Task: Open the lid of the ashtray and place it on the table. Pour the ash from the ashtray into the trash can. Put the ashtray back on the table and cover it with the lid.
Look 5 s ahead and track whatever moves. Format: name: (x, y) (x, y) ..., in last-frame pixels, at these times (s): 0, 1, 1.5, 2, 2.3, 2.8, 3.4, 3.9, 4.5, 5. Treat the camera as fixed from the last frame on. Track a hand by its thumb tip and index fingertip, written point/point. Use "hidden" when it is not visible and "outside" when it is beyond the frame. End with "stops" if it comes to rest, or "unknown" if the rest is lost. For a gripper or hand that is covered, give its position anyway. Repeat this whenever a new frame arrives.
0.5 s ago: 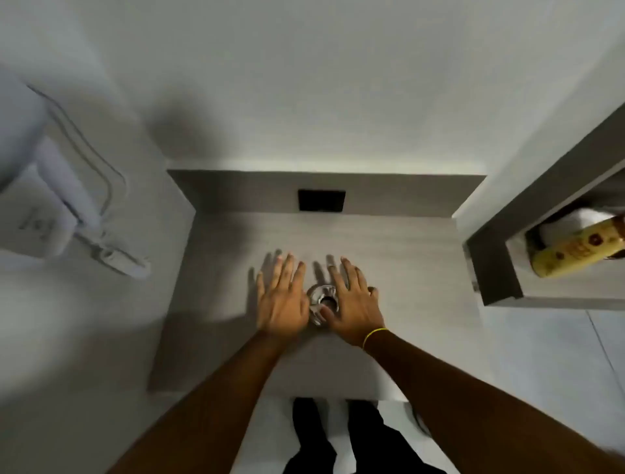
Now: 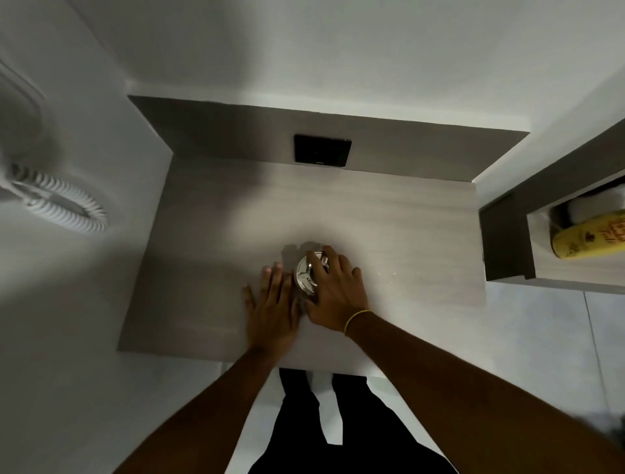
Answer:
round metal ashtray lid with center hole: (315, 273) (363, 269) (362, 271) (365, 278) stops
round metal ashtray bowl: hidden (317, 275) (317, 275) (318, 271) (392, 276) (564, 401) (483, 389) (468, 387) (470, 388) (533, 416)
left hand: (295, 301)/(286, 277) (298, 301)/(287, 275) (299, 301)/(286, 274) (298, 295)/(286, 269) (357, 265)/(358, 233) (545, 413)/(576, 386) (435, 424)/(467, 406) (421, 410)/(448, 390) (421, 410)/(452, 392) (504, 446)/(554, 427)
right hand: (301, 300)/(313, 256) (344, 284)/(365, 254) (345, 273)/(352, 248) (339, 259)/(333, 253) (417, 272)/(413, 264) (568, 422)/(608, 413) (489, 403)/(497, 375) (466, 397)/(466, 367) (471, 391)/(464, 369) (540, 438)/(553, 421)

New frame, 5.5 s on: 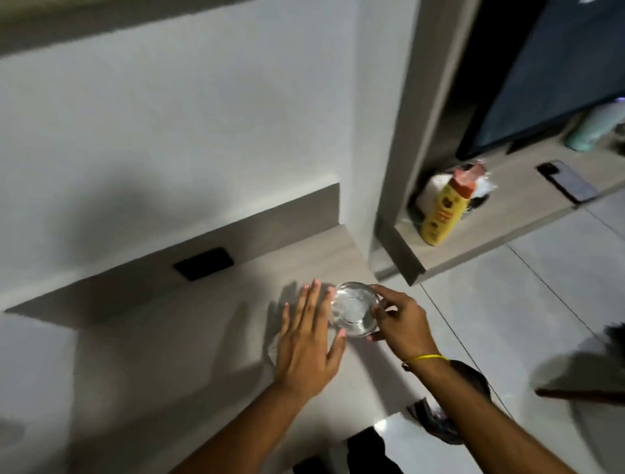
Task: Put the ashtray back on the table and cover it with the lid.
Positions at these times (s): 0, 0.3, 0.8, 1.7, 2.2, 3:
round metal ashtray lid with center hole: (283, 350) (283, 350) (283, 350) (290, 346) (241, 360) (233, 349)
round metal ashtray bowl: (354, 309) (260, 330) (247, 353) (250, 358) hidden hidden
left hand: (340, 326)/(325, 286) (242, 369)/(224, 337) (246, 407)/(224, 378) (243, 406)/(223, 381) (245, 405)/(222, 380) (234, 401)/(219, 374)
right hand: (377, 311)/(363, 291) (275, 327)/(273, 317) (259, 356)/(259, 337) (280, 375)/(279, 324) (235, 391)/(224, 340) (222, 384)/(210, 332)

